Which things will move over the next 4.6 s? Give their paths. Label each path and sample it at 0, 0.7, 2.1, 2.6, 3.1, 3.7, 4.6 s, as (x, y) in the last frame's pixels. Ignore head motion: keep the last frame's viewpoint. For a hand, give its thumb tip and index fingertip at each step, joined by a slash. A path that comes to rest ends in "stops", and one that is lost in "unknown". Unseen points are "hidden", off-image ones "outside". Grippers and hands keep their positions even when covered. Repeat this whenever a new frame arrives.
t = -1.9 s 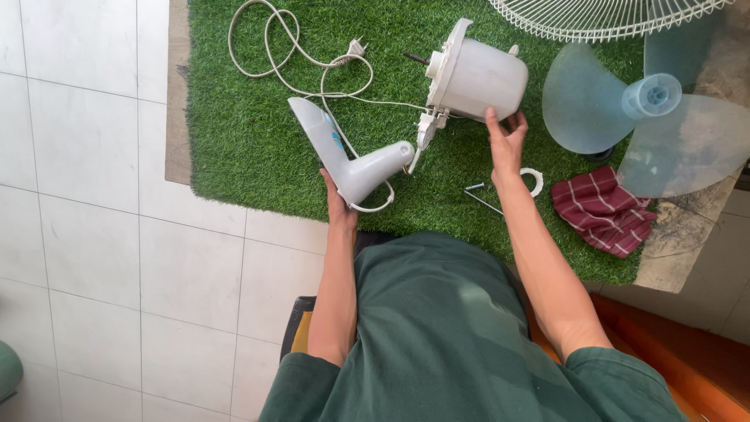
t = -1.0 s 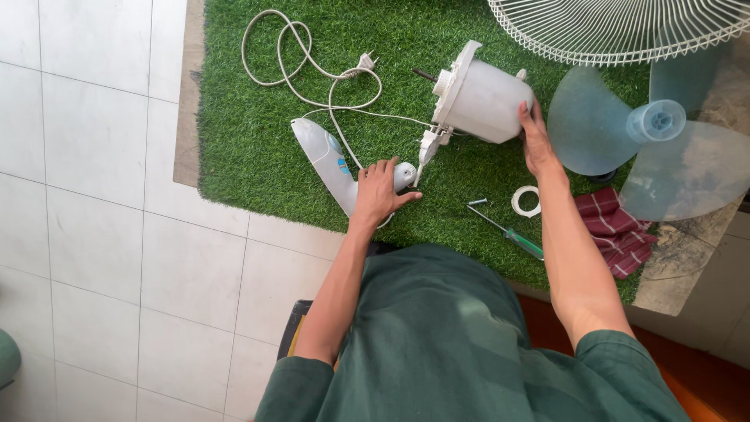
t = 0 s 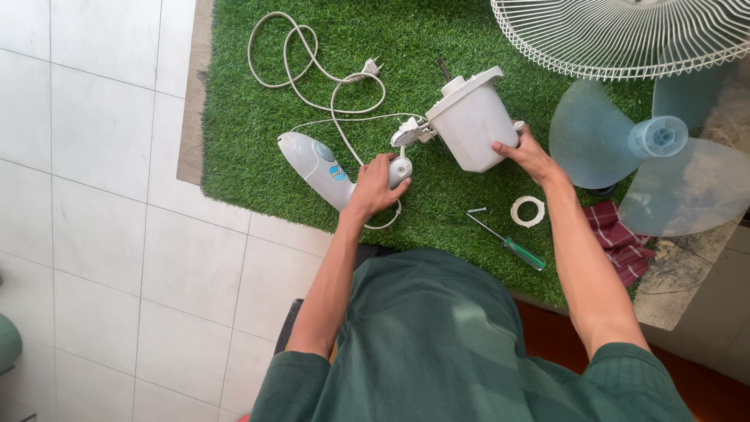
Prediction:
white fan motor housing: (472, 124) (481, 126) (524, 170) (530, 183) (535, 188) (538, 185) (535, 192)
white L-shaped fan base with cord: (333, 184) (335, 184) (343, 182) (348, 169) (360, 162) stops
left hand: (408, 184)/(395, 158) (410, 183)/(391, 158) (416, 197)/(413, 163) (430, 185)/(423, 145) (435, 193)/(437, 152) (438, 190)/(434, 151) (425, 177)/(421, 137)
right hand: (495, 151)/(508, 124) (495, 144)/(505, 135) (526, 202)/(564, 170) (535, 211)/(566, 184) (548, 211)/(570, 189) (550, 209)/(570, 187) (551, 215)/(565, 203)

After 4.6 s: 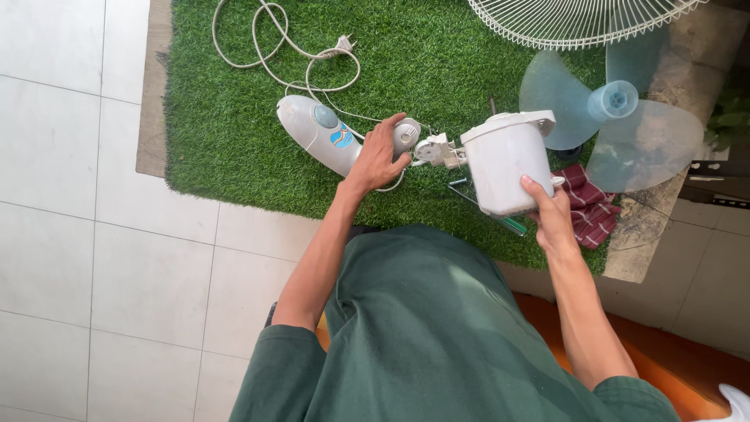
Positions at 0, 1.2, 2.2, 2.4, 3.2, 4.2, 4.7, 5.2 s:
white fan motor housing: (509, 163) (530, 159) (530, 159) (525, 156) (500, 156) (501, 155) (505, 163) (506, 160)
white L-shaped fan base with cord: (335, 147) (348, 152) (352, 154) (353, 154) (352, 147) (343, 147) (335, 148) (342, 152)
left hand: (406, 156)/(401, 116) (420, 173)/(416, 134) (422, 177)/(422, 139) (421, 178)/(423, 140) (417, 182)/(414, 141) (409, 181)/(402, 151) (406, 174)/(401, 147) (415, 177)/(413, 149)
right hand: (527, 181)/(535, 172) (554, 179)/(551, 169) (539, 181)/(555, 158) (536, 176)/(551, 154) (513, 162)/(523, 158) (539, 144)/(520, 151) (536, 164)/(531, 167) (535, 164)/(532, 152)

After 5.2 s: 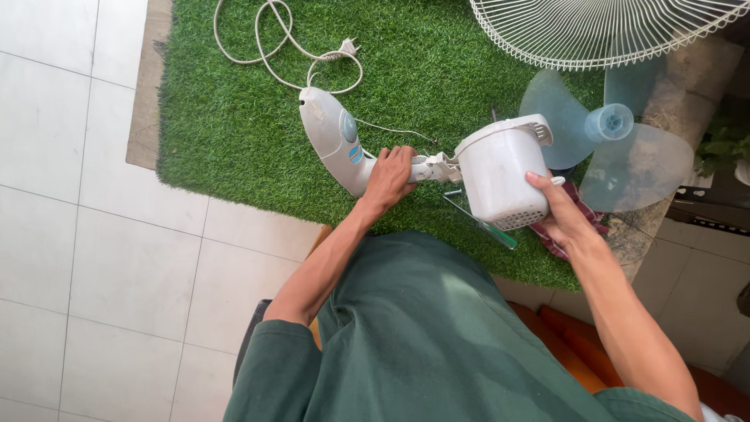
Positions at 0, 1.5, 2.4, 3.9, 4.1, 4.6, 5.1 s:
white fan motor housing: (504, 173) (496, 166) (490, 141) (486, 124) stops
small silver screw: (452, 192) (452, 192) (452, 192) (452, 192) (452, 192) (452, 192) (465, 202)
left hand: (414, 185)/(413, 158) (424, 183)/(424, 152) (436, 183)/(417, 151) (420, 180)/(420, 148) stops
right hand: (533, 179)/(530, 167) (527, 155)/(514, 167) (522, 138)/(504, 146) (518, 161)/(522, 162) (472, 203)/(474, 197) (468, 202)/(468, 199) (470, 212)/(471, 204)

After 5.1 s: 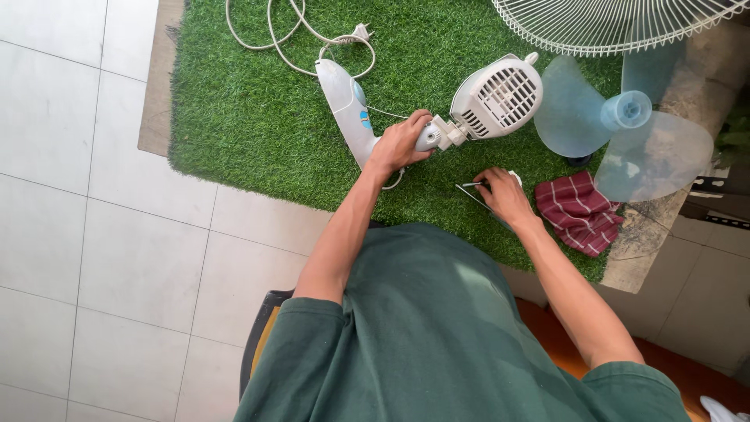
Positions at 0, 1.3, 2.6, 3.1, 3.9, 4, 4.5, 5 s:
small silver screw: (471, 184) (430, 138) (426, 132) stops
green-handled screwdriver: (486, 206) (486, 206) (486, 206) (486, 206) (486, 206) (486, 206) (496, 210) (493, 156)
left hand: (428, 154)/(430, 118) (426, 154)/(426, 117) (422, 149)/(417, 111) (428, 142)/(416, 112) (427, 138)/(415, 114) stops
right hand: (478, 188)/(478, 180) (433, 146)/(436, 138) (432, 141)/(430, 129) (429, 136)/(428, 128) (488, 167)/(487, 157) (511, 189)/(510, 180) (512, 235)/(522, 224) (521, 178)/(531, 164)

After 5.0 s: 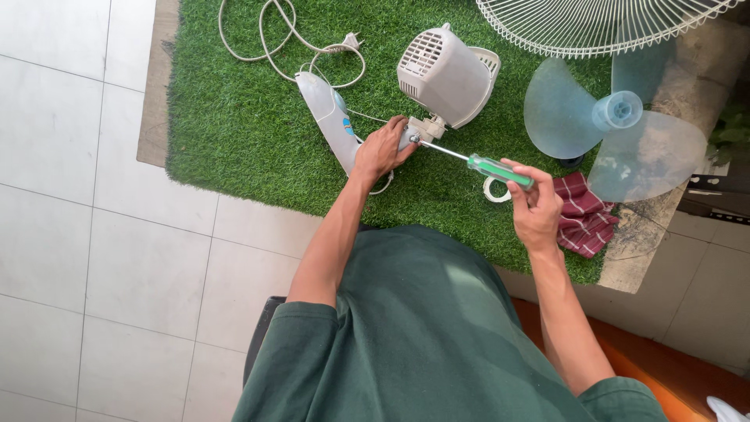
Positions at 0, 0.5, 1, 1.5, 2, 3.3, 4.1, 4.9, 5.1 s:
green-handled screwdriver: (477, 163) (393, 185) (369, 211) (364, 209) (373, 203) (383, 182) (389, 160) (398, 163) (399, 165)
right hand: (508, 184)/(518, 169) (497, 174)/(507, 159) (497, 172)/(505, 157) (494, 168)/(502, 153) (488, 167)/(497, 150) (433, 160)/(444, 136) (452, 134)/(429, 128) (459, 136)/(437, 130) (438, 147)/(440, 133)

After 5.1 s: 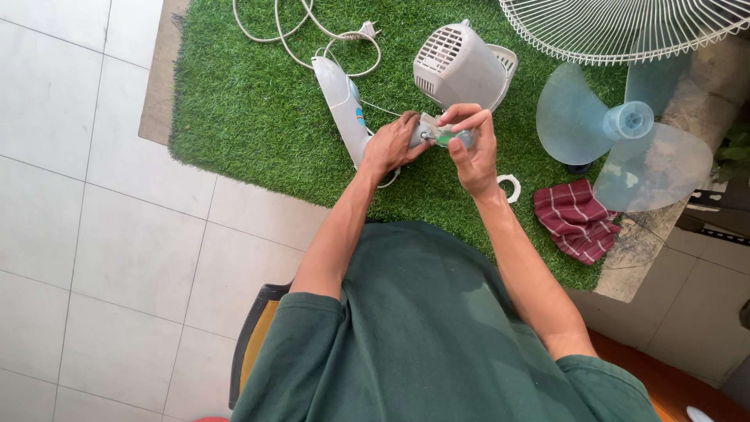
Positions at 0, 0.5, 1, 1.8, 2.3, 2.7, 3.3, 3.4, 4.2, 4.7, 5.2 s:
small silver screw: (424, 135) (424, 136) (425, 134) (424, 135) (423, 134) (423, 134) (424, 132) (422, 132) (422, 131) (413, 129) (399, 120)
green-handled screwdriver: (448, 138) (452, 139) (462, 146) (463, 149) (449, 148) (462, 142) (452, 150) (455, 146) (454, 141) (437, 139) (434, 131)
right hand: (452, 141)/(454, 128) (480, 139)/(447, 129) (453, 144)/(466, 133) (462, 149)/(467, 127) (457, 158)/(461, 143) (490, 149)/(459, 133) (448, 157)/(457, 138) (460, 152)/(455, 130) (454, 145)/(449, 123) (440, 148)/(448, 134) (459, 137)/(439, 123)

